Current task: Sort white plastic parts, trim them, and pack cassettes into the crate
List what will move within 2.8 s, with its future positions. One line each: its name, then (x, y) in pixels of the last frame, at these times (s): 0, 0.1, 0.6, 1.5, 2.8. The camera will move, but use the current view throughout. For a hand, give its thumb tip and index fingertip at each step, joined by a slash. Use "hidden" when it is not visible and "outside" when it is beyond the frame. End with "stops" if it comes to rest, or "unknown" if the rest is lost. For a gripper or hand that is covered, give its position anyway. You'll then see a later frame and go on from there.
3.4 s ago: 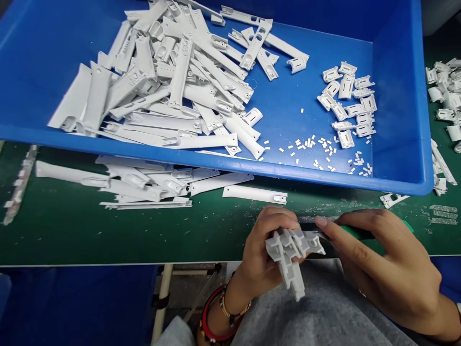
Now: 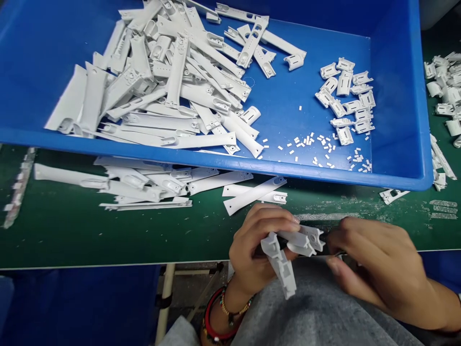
bunch of white plastic parts: (285, 256) (285, 255) (286, 254) (207, 291) (272, 252)
green-handled trimming knife: (328, 241) (334, 234) (359, 225) (372, 242) (333, 231)
long white plastic part: (313, 237) (313, 238) (317, 232) (304, 205) (272, 193)
left hand: (309, 246)/(301, 232) (312, 250)/(302, 232) (308, 241)/(300, 232) (263, 243)/(254, 238) (302, 248)/(292, 228)
right hand: (332, 250)/(328, 252) (340, 242)/(324, 231) (336, 228)/(320, 215) (330, 222)/(325, 217) (327, 240)/(299, 227)

